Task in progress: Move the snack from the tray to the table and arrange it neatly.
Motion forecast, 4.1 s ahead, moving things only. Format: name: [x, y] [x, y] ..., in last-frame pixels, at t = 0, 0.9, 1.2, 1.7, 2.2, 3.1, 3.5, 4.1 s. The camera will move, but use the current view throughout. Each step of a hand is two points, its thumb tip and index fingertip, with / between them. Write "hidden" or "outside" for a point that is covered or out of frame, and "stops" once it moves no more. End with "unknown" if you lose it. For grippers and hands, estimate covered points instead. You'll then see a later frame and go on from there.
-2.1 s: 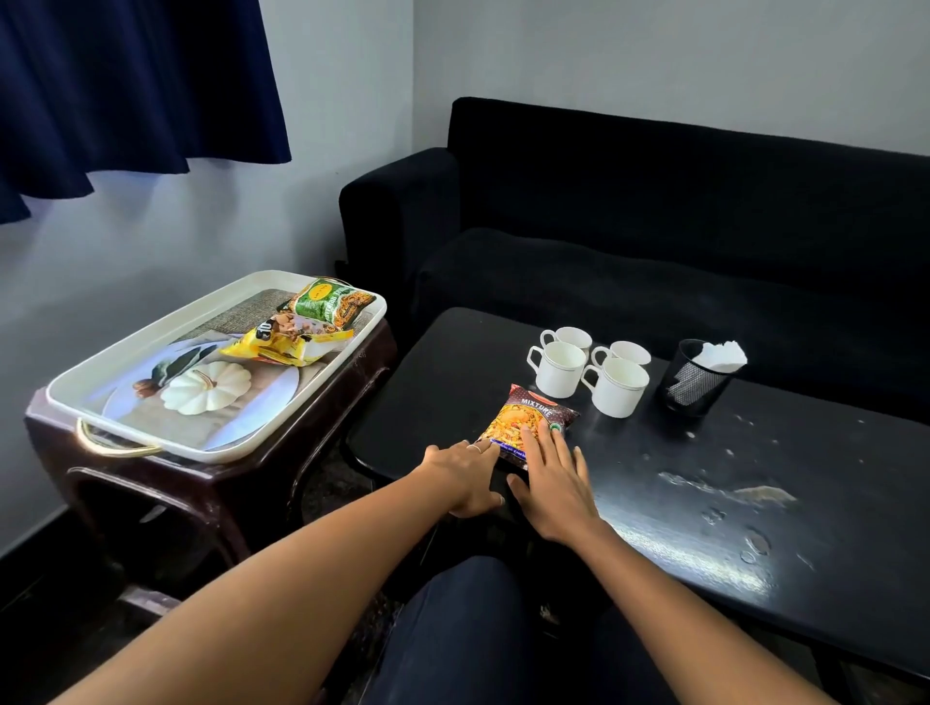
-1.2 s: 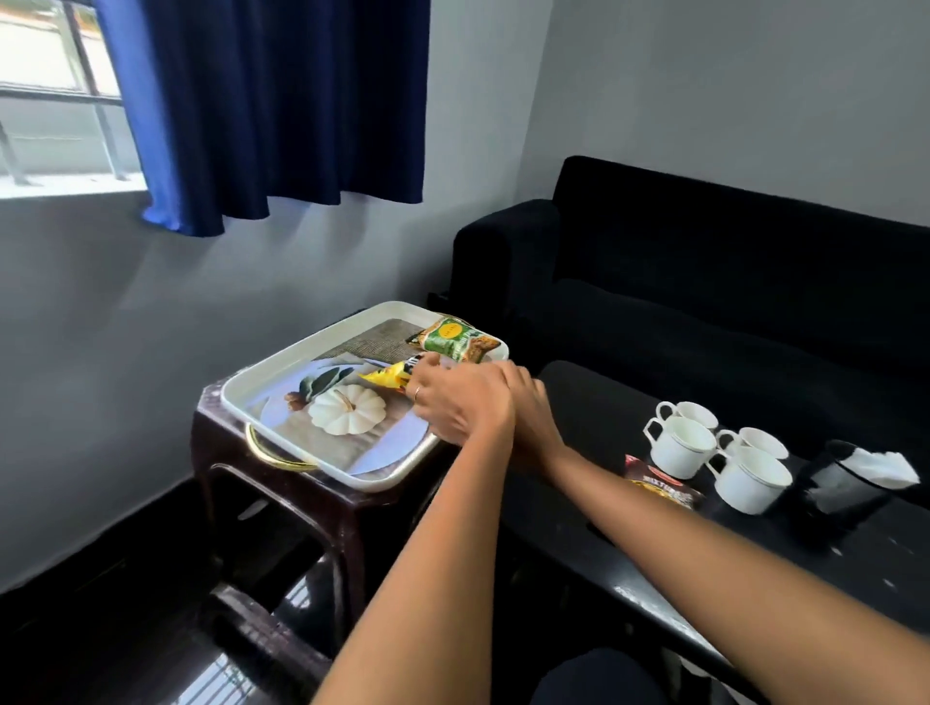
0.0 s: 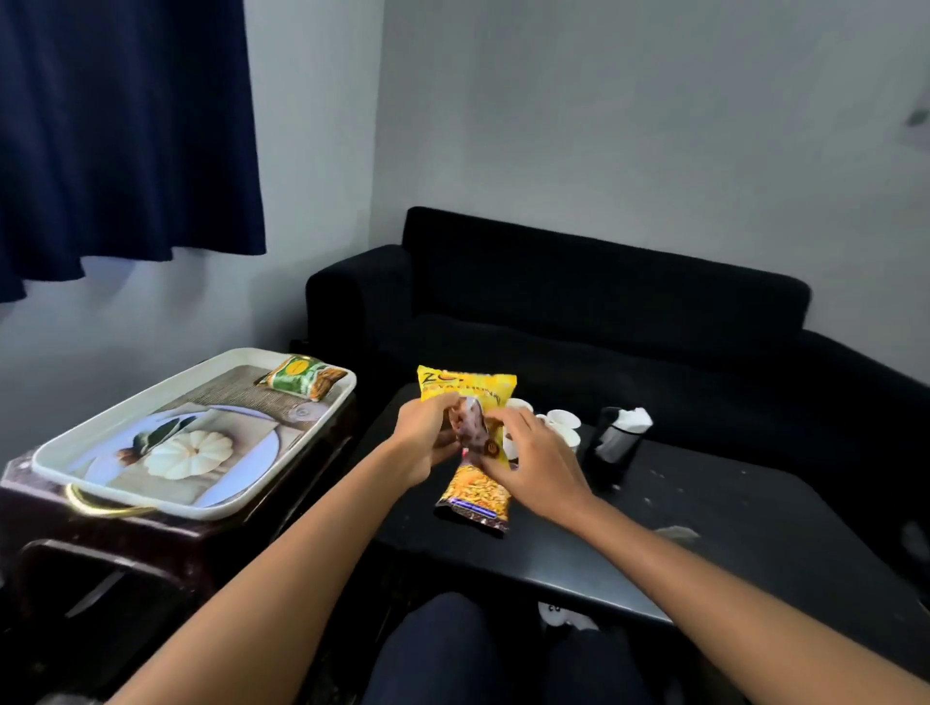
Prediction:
yellow Zoff soya chunks packet: [466, 406] [599, 520] [589, 516] [587, 514] [585, 524] [617, 544] [607, 526] [596, 537]
left hand: [456, 397]/[462, 406] [616, 556]/[633, 531] [604, 540]/[605, 528] [596, 544]/[605, 537] [583, 523]/[610, 501] [634, 537]/[632, 550] [608, 512]/[614, 531] [613, 527]/[622, 554]
right hand: [471, 452]/[482, 413] [654, 559]/[648, 523] [648, 547]/[651, 525] [647, 569]/[632, 524] [645, 577]/[693, 466] [723, 543]/[705, 528] [704, 545]/[687, 541] [655, 562]/[643, 519]

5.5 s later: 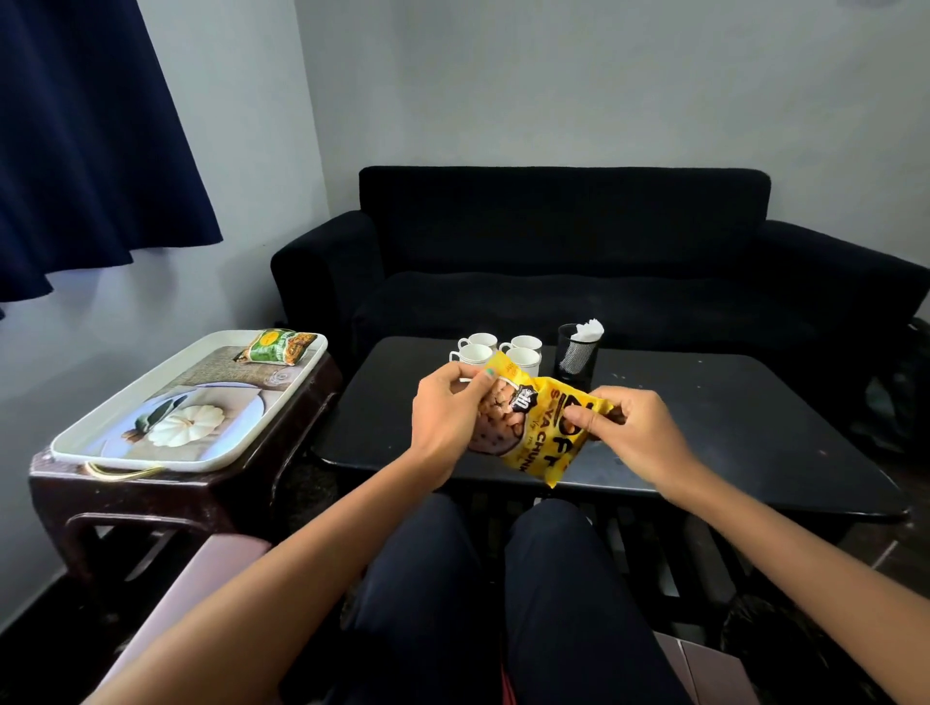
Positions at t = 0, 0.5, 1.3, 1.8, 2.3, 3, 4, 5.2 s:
yellow Zoff soya chunks packet: [529, 420] [530, 422] [569, 503] [522, 410] [523, 442] [513, 411] [558, 434] [503, 417]
left hand: [490, 366]/[496, 380] [481, 365]/[488, 367] [572, 497]/[569, 471] [522, 379]/[508, 391] [504, 359]/[511, 371] [453, 348]/[470, 364] [503, 415]/[490, 391] [444, 440]/[442, 405]
right hand: [565, 410]/[569, 422] [574, 405]/[581, 424] [545, 434]/[566, 453] [566, 398]/[555, 392] [543, 447]/[539, 399] [574, 376]/[584, 383] [583, 431]/[589, 435] [481, 435]/[495, 402]

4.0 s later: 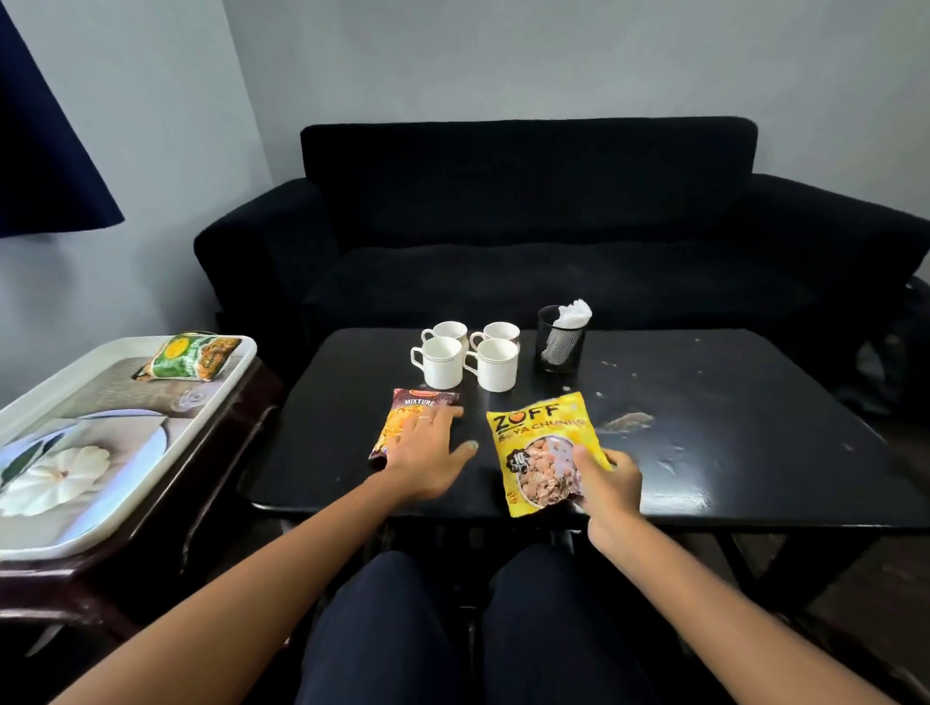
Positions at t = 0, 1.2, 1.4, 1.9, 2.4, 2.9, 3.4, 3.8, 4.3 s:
yellow Zoff soya chunks packet: [545, 452] [477, 431] stops
green snack packet: [189, 358] [189, 358] [189, 358] [189, 358] [189, 358] [189, 358] [180, 355] [165, 372] [264, 391]
maroon and orange Mixture snack packet: [414, 424] [391, 425] [392, 424] [390, 431] stops
left hand: [475, 437]/[459, 404] [405, 467]/[401, 420] [403, 468]/[400, 421] [400, 448]/[398, 412] [238, 409]/[219, 384] [193, 444]/[162, 444] [207, 451]/[154, 441] [207, 453]/[157, 443] [198, 447]/[171, 431]
right hand: [576, 448]/[582, 450] [450, 455]/[467, 411] [442, 454]/[458, 409] [482, 431]/[483, 409] [372, 415]/[363, 416] [202, 380]/[206, 369] [192, 380]/[194, 335] [188, 380]/[167, 348] [301, 416]/[272, 368]

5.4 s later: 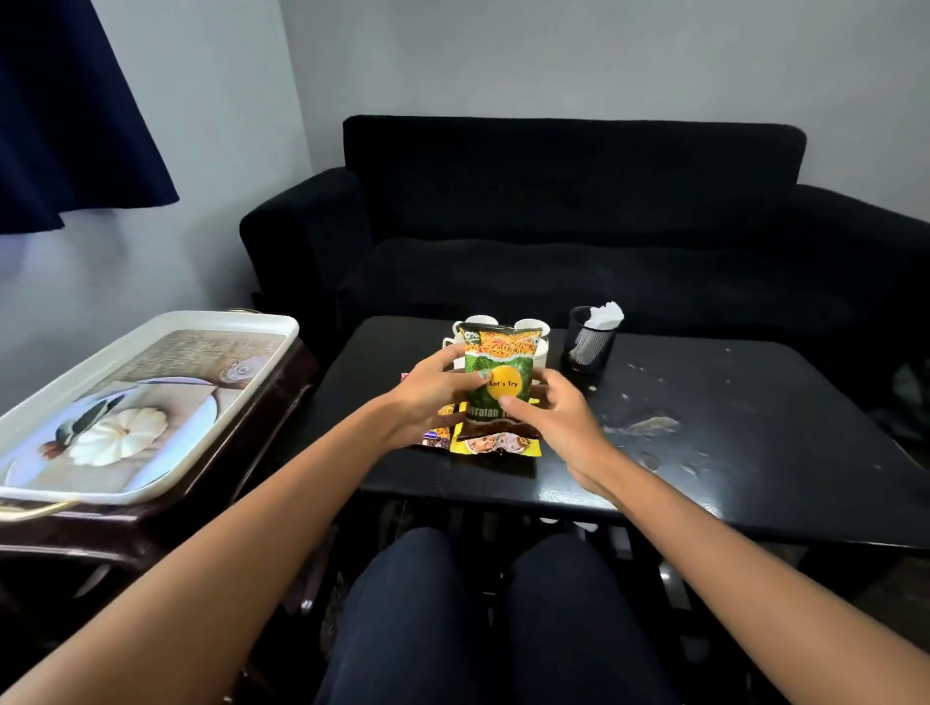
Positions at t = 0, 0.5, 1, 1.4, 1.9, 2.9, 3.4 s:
green snack packet: [500, 378] [538, 382] [583, 416] [572, 425] [568, 421] [569, 415] [564, 412]
left hand: [488, 377]/[489, 356] [512, 402]/[513, 390] [512, 414]/[512, 406] [503, 411]/[499, 400] [497, 424]/[491, 409] [522, 436]/[511, 399] [519, 450]/[508, 409]
right hand: [499, 398]/[512, 371] [535, 386]/[553, 378] [580, 410]/[590, 420] [581, 423]/[603, 420] [579, 425]/[599, 422] [538, 429]/[555, 406] [536, 435]/[554, 406]

